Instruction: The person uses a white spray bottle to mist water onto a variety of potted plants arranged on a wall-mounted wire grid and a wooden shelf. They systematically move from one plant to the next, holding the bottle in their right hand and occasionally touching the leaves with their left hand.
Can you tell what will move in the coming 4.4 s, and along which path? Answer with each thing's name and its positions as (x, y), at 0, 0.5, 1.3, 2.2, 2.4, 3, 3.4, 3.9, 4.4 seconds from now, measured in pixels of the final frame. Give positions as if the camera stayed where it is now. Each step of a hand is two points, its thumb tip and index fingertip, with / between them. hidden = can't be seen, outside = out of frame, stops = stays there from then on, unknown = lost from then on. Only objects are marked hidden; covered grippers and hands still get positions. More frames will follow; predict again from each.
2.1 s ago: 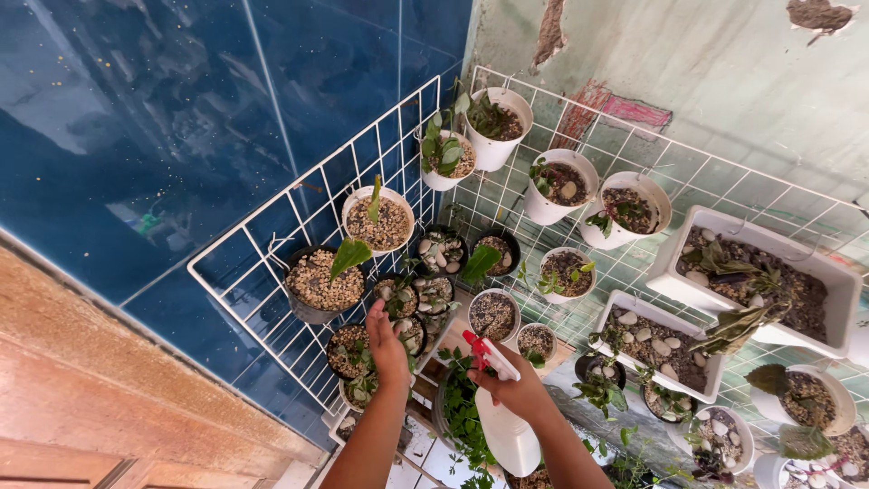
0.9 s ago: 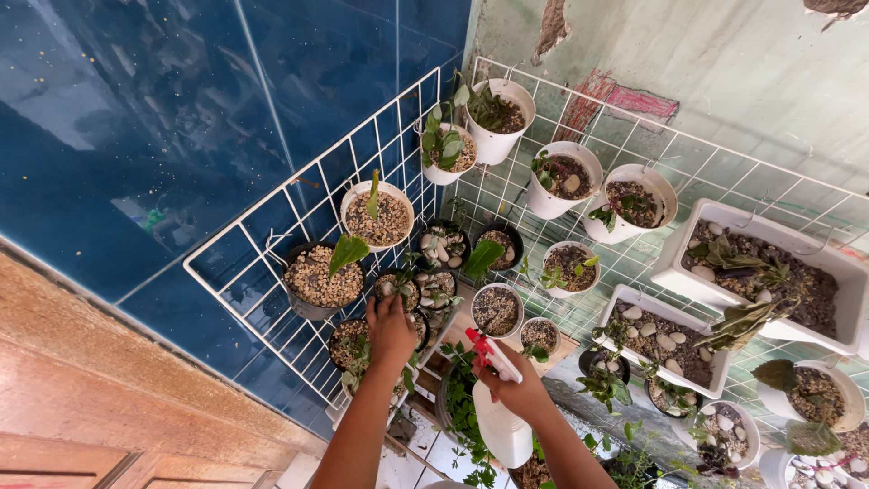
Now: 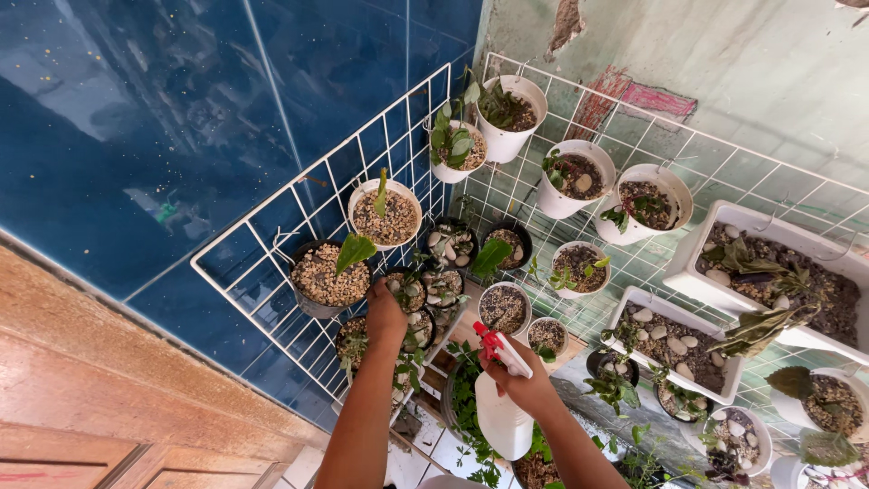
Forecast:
left hand: (399, 314)/(379, 279) (397, 312)/(380, 277) (393, 312)/(376, 272) (393, 307)/(372, 262) (395, 306)/(375, 263) (404, 307)/(376, 264) (404, 309)/(380, 270) (402, 313)/(387, 278) (405, 301)/(397, 268)

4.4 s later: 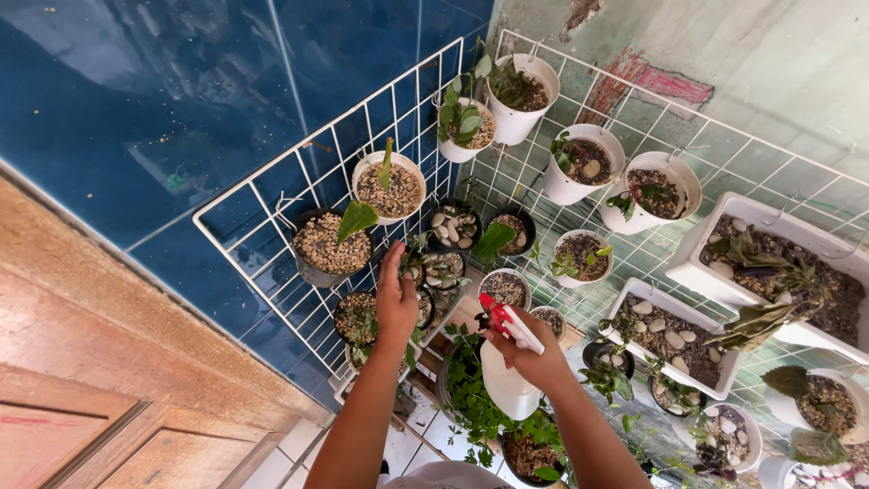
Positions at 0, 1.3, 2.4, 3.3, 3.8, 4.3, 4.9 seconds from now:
white spray bottle with red nozzle: (509, 365) (514, 367) (519, 381) (528, 417) (534, 430) (540, 428) (522, 423)
left hand: (406, 274)/(401, 241) (402, 257)/(408, 230) (403, 265)/(406, 237) (392, 294)/(398, 265) (395, 298)/(403, 270) (393, 305)/(402, 276) (388, 307)/(408, 275)
right hand: (487, 334)/(489, 322) (498, 329)/(500, 324) (495, 344)/(496, 323) (496, 379)/(497, 358) (501, 395)/(509, 361) (516, 381)/(521, 367) (506, 382)/(506, 372)

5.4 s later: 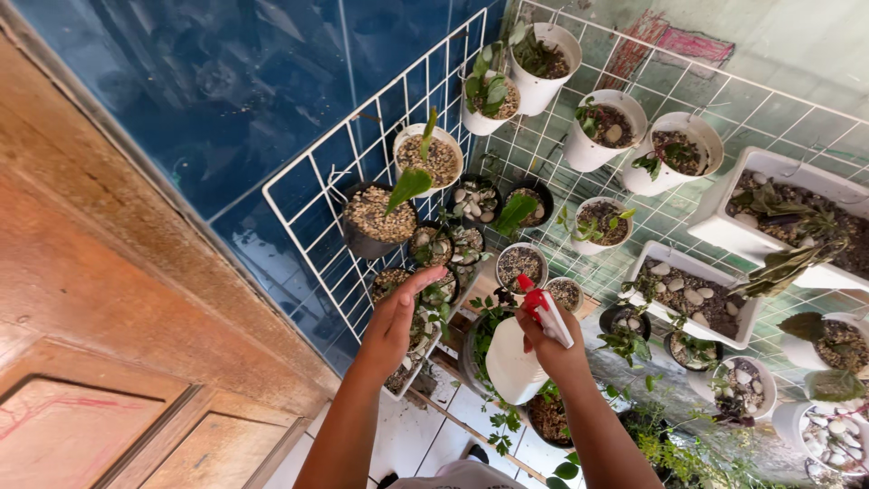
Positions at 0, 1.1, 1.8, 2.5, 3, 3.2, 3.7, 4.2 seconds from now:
white spray bottle with red nozzle: (521, 350) (476, 417) (491, 407) (512, 406) (514, 398) (512, 395) (502, 398) (489, 402)
left hand: (408, 290)/(439, 270) (403, 304)/(406, 293) stops
right hand: (518, 314)/(520, 310) (456, 385)/(459, 373) (471, 369)/(468, 356) (487, 364)/(493, 352) (484, 357)/(492, 350) (481, 360)/(488, 345) (469, 365)/(481, 342) (458, 372)/(467, 352)

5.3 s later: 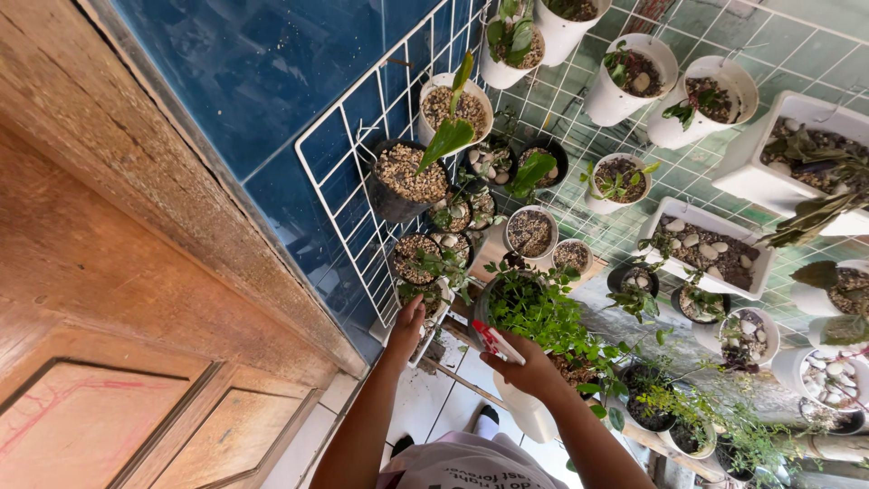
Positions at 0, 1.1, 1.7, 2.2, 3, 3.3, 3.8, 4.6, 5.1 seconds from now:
left hand: (422, 304)/(421, 294) (419, 330)/(405, 300) (418, 339)/(408, 309) (413, 337)/(408, 310) (421, 323)/(413, 296) (422, 313)/(410, 288) stops
right hand: (482, 356)/(489, 339) (478, 358)/(482, 339) (474, 357)/(479, 338) (471, 354)/(480, 334) (493, 353)/(500, 335) (496, 358)/(500, 345) (500, 355)/(504, 337) (488, 355)/(495, 342) (502, 350)/(508, 331)

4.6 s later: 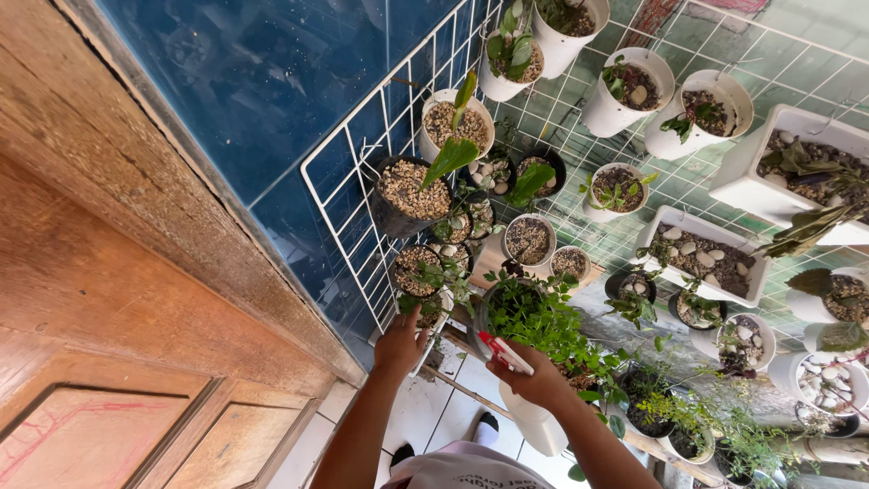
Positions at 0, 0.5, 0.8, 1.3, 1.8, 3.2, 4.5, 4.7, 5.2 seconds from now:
white spray bottle with red nozzle: (528, 401) (534, 399) (549, 401) (553, 403) (553, 396) (537, 468) outside outside (644, 488)
left hand: (427, 330)/(416, 302) (427, 326)/(416, 299) (442, 326)/(436, 303) (460, 330)/(459, 313) (460, 335)/(460, 317) (501, 437)/(505, 383) (537, 389)/(517, 373) (529, 380)/(512, 380) (535, 352)/(547, 366)
right hand: (488, 365)/(495, 351) (502, 359)/(508, 340) (517, 359)/(523, 345) (527, 360)/(530, 354) (537, 355)/(538, 345) (552, 427)/(563, 412) (622, 449)/(628, 446) (618, 444)/(625, 446) (625, 437)/(628, 428)

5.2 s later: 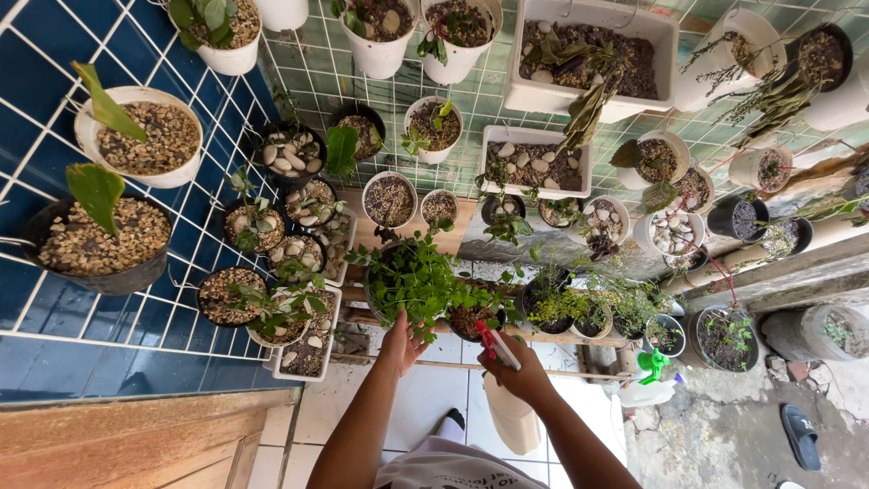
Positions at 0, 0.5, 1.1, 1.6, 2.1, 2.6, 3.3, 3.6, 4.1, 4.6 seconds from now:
white spray bottle with red nozzle: (508, 397) (504, 394) (479, 399) (469, 400) (469, 398) (472, 404) (480, 404) (482, 406) (483, 420) (476, 420)
left hand: (400, 309)/(419, 316) (405, 305)/(423, 306) (404, 297)/(426, 300) (408, 293)/(430, 296) (405, 290)/(424, 294) (402, 290)/(424, 292) (389, 292)/(408, 291) (383, 300)/(400, 300) (367, 314)/(381, 312) (368, 317)/(382, 315)
right hand: (480, 359)/(484, 348) (480, 362)/(479, 340) (458, 368)/(464, 347) (448, 366)/(457, 351) (446, 364)/(452, 358) (448, 368)/(457, 370) (459, 367)/(466, 368) (465, 369)/(469, 359) (457, 378)/(462, 358) (450, 379)/(455, 362)

